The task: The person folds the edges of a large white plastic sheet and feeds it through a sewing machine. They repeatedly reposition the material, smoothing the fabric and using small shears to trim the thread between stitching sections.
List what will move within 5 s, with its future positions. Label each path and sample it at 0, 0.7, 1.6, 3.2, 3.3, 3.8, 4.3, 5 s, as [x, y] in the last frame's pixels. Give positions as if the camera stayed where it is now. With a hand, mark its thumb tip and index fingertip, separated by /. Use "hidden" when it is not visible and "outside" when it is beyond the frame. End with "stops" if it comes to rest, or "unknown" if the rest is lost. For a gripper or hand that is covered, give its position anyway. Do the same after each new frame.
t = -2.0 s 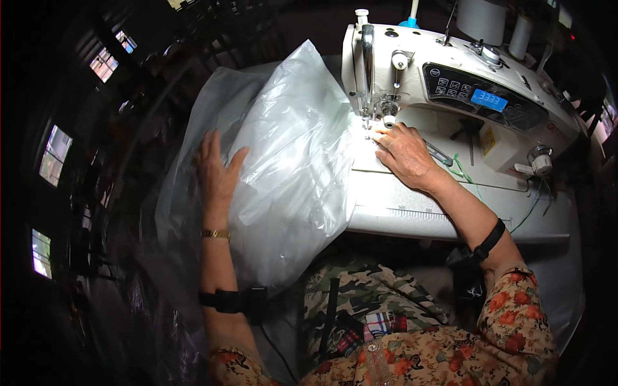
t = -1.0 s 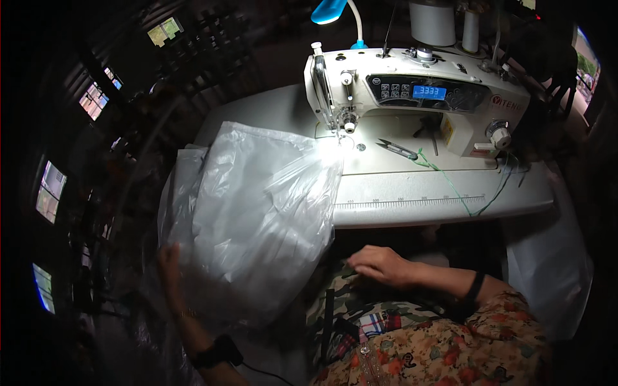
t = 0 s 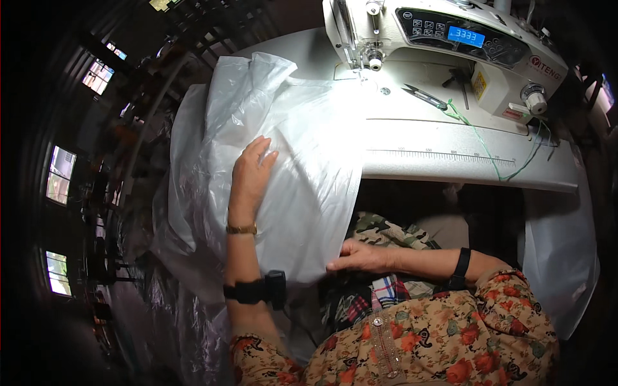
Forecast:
large white plastic sheet: [275, 183] [261, 182] [265, 182] [280, 179] [283, 174] [279, 158] [273, 132] [267, 165]
left hand: [275, 153]/[267, 141] [335, 232]/[328, 233] [341, 248]/[334, 251] [370, 256]/[371, 242] [379, 255]/[380, 242] [355, 214]/[358, 203] [359, 134]/[356, 136] [282, 134]/[271, 123]
right hand: [328, 265]/[322, 269] [330, 280]/[322, 281] [329, 285]/[320, 279] [363, 123]/[359, 111] [365, 124]/[362, 114] [356, 145]/[349, 105] [364, 122]/[351, 102] [361, 189]/[355, 182]

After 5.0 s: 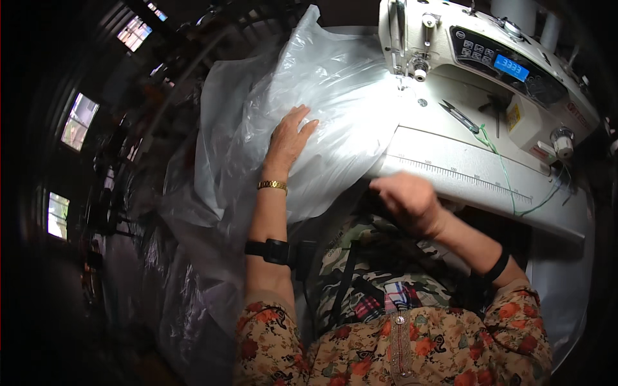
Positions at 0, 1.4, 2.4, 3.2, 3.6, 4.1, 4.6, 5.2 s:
large white plastic sheet: [295, 150] [303, 158] [302, 166] [301, 172] [299, 174] [292, 157] [292, 163] [304, 153]
left hand: [316, 123]/[306, 110] [339, 163]/[329, 141] [364, 254]/[362, 251] [372, 261]/[373, 260] [365, 254]/[361, 258] [340, 256]/[339, 253] [351, 264]/[352, 253] [368, 264]/[370, 250]
right hand: [384, 193]/[379, 185] [376, 252]/[369, 259] [375, 258]/[370, 251] [373, 276]/[381, 273] [365, 278]/[369, 273] [314, 247]/[310, 238] [397, 136]/[404, 129] [397, 132]/[403, 119]

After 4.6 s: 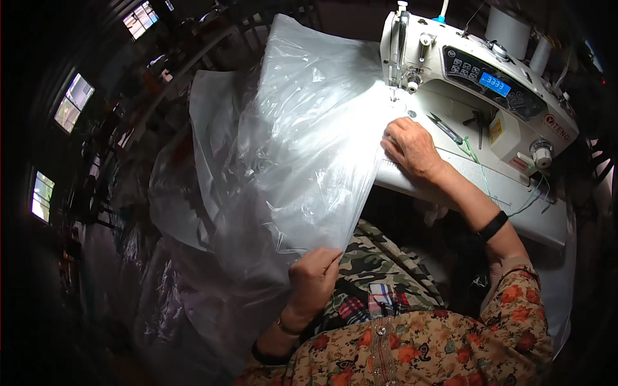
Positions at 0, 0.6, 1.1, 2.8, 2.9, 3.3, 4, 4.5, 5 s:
large white plastic sheet: [285, 159] [296, 151] [302, 141] [274, 142] [274, 145] [274, 142] [275, 141] [278, 139] [274, 148]
left hand: [335, 260]/[337, 250] [351, 261]/[354, 248] [354, 227]/[357, 218] [314, 133]/[310, 123] stops
right hand: [384, 143]/[391, 137] [384, 139]/[390, 128] [376, 151]/[386, 124] [320, 210]/[313, 214] [310, 215]/[304, 221] [299, 197]/[304, 187] [323, 184]/[335, 175] [366, 145]/[389, 138] [360, 170]/[363, 164]

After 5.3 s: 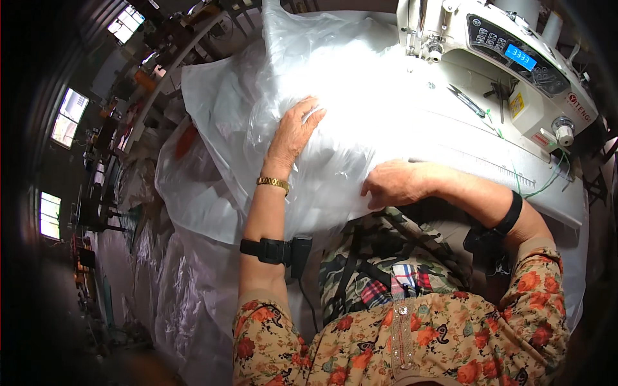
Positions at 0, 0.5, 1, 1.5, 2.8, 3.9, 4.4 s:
large white plastic sheet: [290, 135] [289, 141] [304, 156] [308, 159] [304, 166] [301, 143] [300, 145]
left hand: [327, 111]/[320, 100] [326, 111]/[318, 102] [329, 114]/[317, 98] [382, 212]/[374, 188] [381, 248]/[383, 241] [354, 265]/[361, 255] [365, 268]/[374, 251]
right hand: [370, 206]/[364, 193] [325, 247]/[329, 240] [370, 308]/[361, 308] [383, 285]/[377, 275] [385, 288]/[386, 284] [351, 238]/[342, 230] [401, 134]/[398, 127]

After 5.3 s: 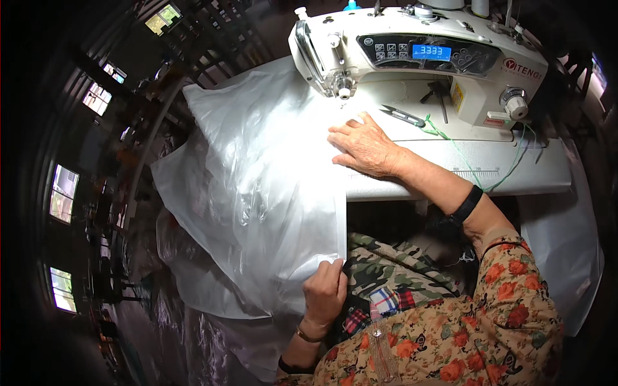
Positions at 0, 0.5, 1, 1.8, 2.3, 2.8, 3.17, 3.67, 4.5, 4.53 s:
large white plastic sheet: [261, 193] [243, 184] [248, 181] [245, 168] [242, 167] [238, 175] [236, 183] [238, 186] [249, 242] [250, 244]
small thread shears with green string: [404, 117] [404, 117] [404, 117] [389, 115] [368, 119] [353, 126] [332, 123] [362, 131] [402, 123] [402, 123]
left hand: [341, 271]/[342, 260] [344, 204]/[340, 203] [344, 151]/[340, 152] [335, 137]/[335, 135] [331, 122]/[330, 121] [312, 120]/[312, 113] [312, 129]/[311, 117] [315, 128]/[315, 121] [285, 311]/[276, 304] [288, 313]/[277, 306]
right hand: [337, 162]/[335, 141] [340, 174]/[338, 135] [349, 147]/[340, 132] [397, 127]/[401, 122] [368, 127]/[375, 125] [359, 138]/[358, 126] [346, 132]/[346, 127] [370, 140]/[372, 131] [315, 158]/[312, 146] [315, 158]/[312, 146]

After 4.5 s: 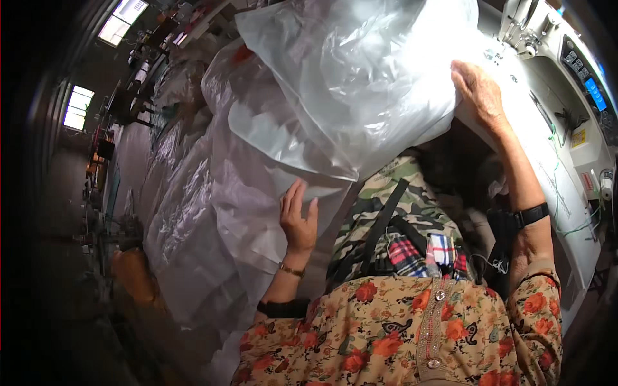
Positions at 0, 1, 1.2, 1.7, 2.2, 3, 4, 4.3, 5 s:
large white plastic sheet: [328, 106] [331, 109] [326, 105] [282, 177] [261, 151] [237, 134] [277, 143] [268, 132] [281, 128]
left hand: [320, 199]/[314, 185] [293, 216]/[297, 208] [260, 200]/[270, 180] [340, 117]/[384, 81] [108, 87]/[124, 57] unknown
right hand: [454, 76]/[454, 65] [460, 82]/[465, 66] [454, 79]/[465, 56] [276, 108]/[295, 83] [336, 96]/[329, 110] [301, 229]/[320, 216] [261, 68]/[292, 72] [321, 196]/[329, 189] [323, 60]/[333, 74]

